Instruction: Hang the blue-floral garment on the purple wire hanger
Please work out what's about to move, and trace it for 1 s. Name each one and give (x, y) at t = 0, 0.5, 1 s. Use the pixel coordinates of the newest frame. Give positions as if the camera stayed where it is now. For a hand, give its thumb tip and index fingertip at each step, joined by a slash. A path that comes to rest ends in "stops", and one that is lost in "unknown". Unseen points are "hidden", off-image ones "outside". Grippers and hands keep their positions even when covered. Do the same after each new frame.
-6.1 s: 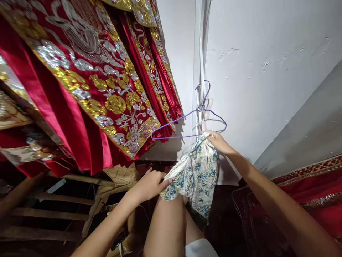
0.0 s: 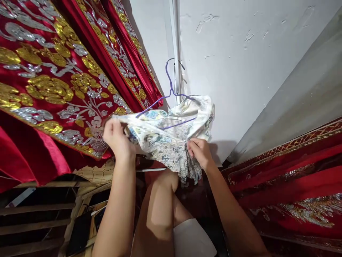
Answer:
blue-floral garment: (171, 137) (179, 148) (183, 182)
left hand: (121, 121)/(127, 118) (152, 143)/(155, 144) (176, 159)/(184, 150)
right hand: (186, 142)/(187, 150) (184, 161)/(185, 169) (178, 161)/(176, 171)

